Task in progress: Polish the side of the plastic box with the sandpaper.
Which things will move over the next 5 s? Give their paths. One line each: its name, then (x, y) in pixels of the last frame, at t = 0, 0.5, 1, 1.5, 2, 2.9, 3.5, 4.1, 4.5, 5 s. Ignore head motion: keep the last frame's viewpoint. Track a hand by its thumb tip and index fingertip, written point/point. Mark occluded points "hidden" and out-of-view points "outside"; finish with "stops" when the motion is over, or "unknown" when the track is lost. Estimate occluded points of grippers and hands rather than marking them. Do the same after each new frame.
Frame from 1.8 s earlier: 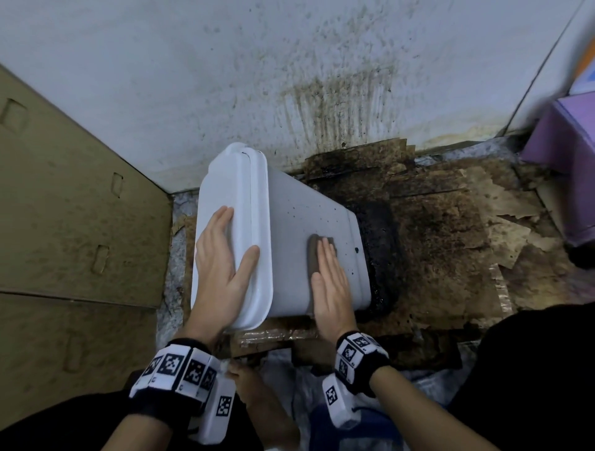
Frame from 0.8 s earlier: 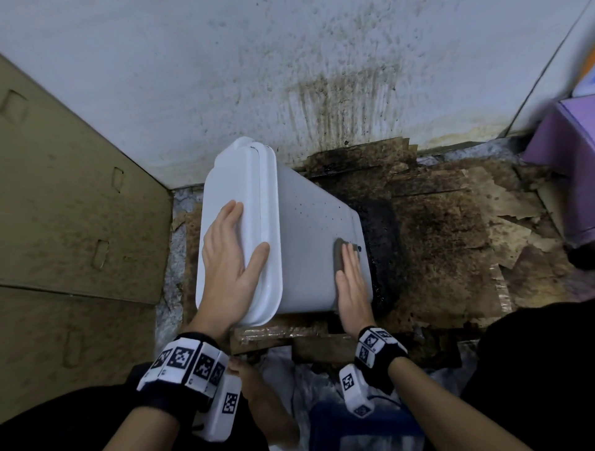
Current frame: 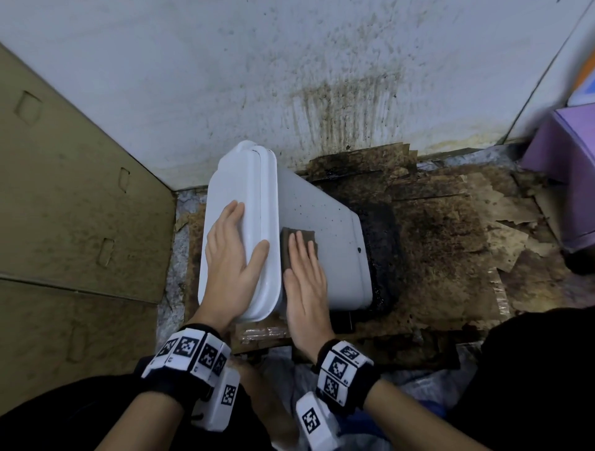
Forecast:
dark grey sandpaper: (297, 247) (352, 263) (311, 245) (323, 254) (332, 259) (335, 264) (302, 249) (289, 201) (338, 221) (337, 225)
right hand: (293, 270)/(293, 237) (350, 276)/(353, 254) (304, 264)/(307, 233) (325, 268)/(326, 241) (330, 271)/(333, 246) (337, 274)/(338, 251) (298, 269)/(297, 236) (284, 214)/(286, 183) (328, 228)/(330, 208) (332, 236)/(331, 220)

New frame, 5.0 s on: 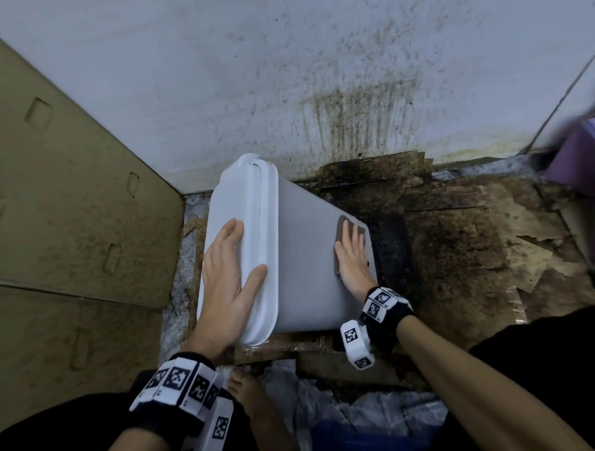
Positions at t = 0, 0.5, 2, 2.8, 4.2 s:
dark grey sandpaper: (346, 238) (314, 228) (297, 267) (363, 288) (293, 266)
right hand: (341, 251)/(340, 233) (308, 242)/(310, 212) (295, 291)/(291, 252) (356, 297)/(362, 281) (283, 282)/(283, 251)

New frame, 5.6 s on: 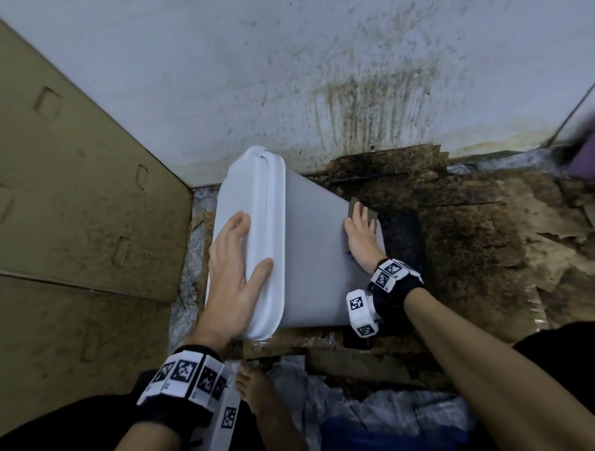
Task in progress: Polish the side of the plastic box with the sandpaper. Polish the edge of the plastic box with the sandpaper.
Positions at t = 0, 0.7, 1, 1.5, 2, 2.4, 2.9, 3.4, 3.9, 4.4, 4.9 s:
white-lidded grey plastic box: (292, 247) (294, 249) (297, 248) (303, 246) (305, 251) (303, 249) (300, 251) (311, 252) (348, 250) (374, 262) (376, 260)
dark grey sandpaper: (360, 217) (331, 206) (364, 217) (336, 233) (327, 245) (328, 246) (330, 238) (374, 229) (401, 228) (432, 241) (437, 230)
left hand: (266, 257)/(247, 219) (272, 256)/(252, 218) (277, 255)/(257, 215) (289, 255)/(268, 214) (296, 257)/(273, 214) (298, 256)/(274, 212) (301, 258)/(277, 212) (338, 247)/(319, 204) (371, 232)/(373, 199) (320, 244)/(308, 222) (336, 241)/(321, 240)
right hand: (347, 221)/(354, 208) (325, 215)/(328, 191) (359, 230)/(361, 215) (326, 240)/(332, 215) (326, 266)/(324, 233) (318, 265)/(325, 232) (334, 255)/(330, 236) (385, 228)/(368, 213) (419, 231)/(407, 205) (440, 241)/(435, 209) (446, 235)/(450, 203)

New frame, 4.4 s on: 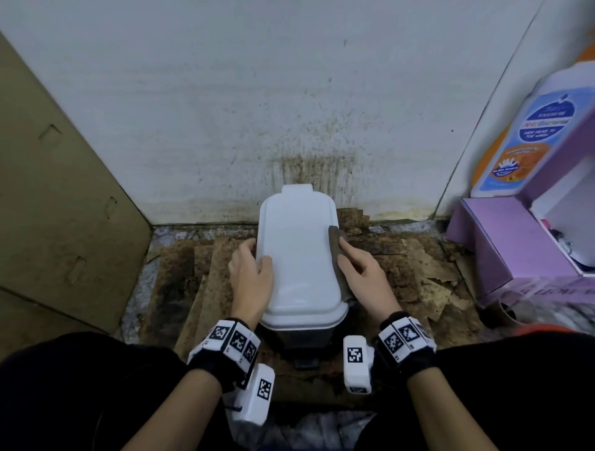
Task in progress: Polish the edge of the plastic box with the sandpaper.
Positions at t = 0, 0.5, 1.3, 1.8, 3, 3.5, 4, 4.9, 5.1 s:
white-lidded grey plastic box: (300, 270) (302, 268) (304, 268) (299, 268) (312, 270) (307, 271) (305, 271) (302, 267) (277, 264)
dark grey sandpaper: (337, 256) (340, 250) (343, 261) (349, 220) (381, 258) (387, 239) (382, 226) (380, 247) (343, 254)
left hand: (264, 255)/(257, 241) (275, 252)/(265, 254) (273, 244)/(271, 239) (258, 267)/(242, 279) (249, 243)/(245, 234) (256, 260)/(225, 251) (258, 264)/(230, 259) (261, 246)/(246, 224) (300, 232)/(284, 216)
right hand: (340, 254)/(339, 236) (343, 250)/(349, 234) (340, 272)/(355, 248) (349, 210)/(362, 199) (384, 257)/(394, 241) (396, 236)/(398, 225) (389, 222)/(378, 211) (388, 244)/(385, 230) (355, 235)/(352, 218)

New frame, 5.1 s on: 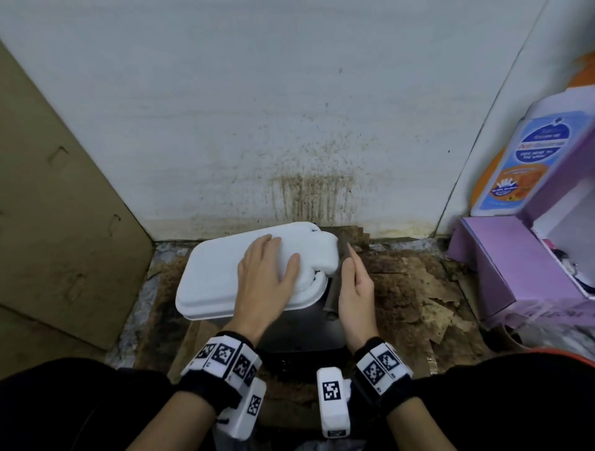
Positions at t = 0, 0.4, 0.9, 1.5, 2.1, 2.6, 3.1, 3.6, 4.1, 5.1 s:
white-lidded grey plastic box: (271, 286) (244, 283) (245, 286) (237, 280) stops
dark grey sandpaper: (337, 276) (304, 268) (284, 251) (265, 253) (267, 253) (300, 278) (268, 256) (313, 292) (265, 259) (310, 291)
left hand: (294, 255)/(279, 238) (292, 243)/(262, 229) (264, 239)/(240, 224) (237, 236)/(218, 218) (238, 235)/(218, 219) (239, 238)/(220, 219) (237, 241)/(217, 222) (233, 240)/(216, 221) (231, 242)/(213, 222) (220, 240)/(208, 222)
right hand: (349, 258)/(346, 241) (314, 250)/(308, 233) (276, 261)/(282, 237) (257, 268)/(264, 240) (259, 257)/(267, 235) (298, 280)/(304, 264) (262, 261)/(267, 238) (312, 292)/(317, 276) (259, 260)/(265, 237) (309, 289)/(314, 272)

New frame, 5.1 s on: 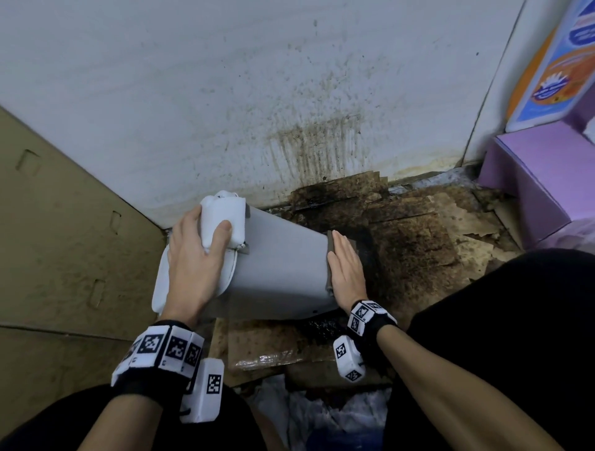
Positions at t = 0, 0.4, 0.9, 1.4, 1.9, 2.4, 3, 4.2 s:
dark grey sandpaper: (335, 255) (275, 233) (341, 257) (312, 245) (300, 245) (339, 262) (264, 238) (268, 241)
left hand: (220, 223)/(204, 204) (224, 224)/(206, 205) (210, 227)/(195, 208) (217, 224)/(201, 206) (214, 225)/(196, 207) (209, 229)/(193, 207) (209, 235)/(190, 214) (206, 237)/(188, 216)
right hand: (334, 253)/(335, 233) (266, 238)/(269, 208) (339, 254)/(341, 235) (307, 249)/(311, 222) (297, 252)/(296, 223) (338, 263)/(341, 241) (256, 244)/(258, 214) (261, 244)/(262, 214)

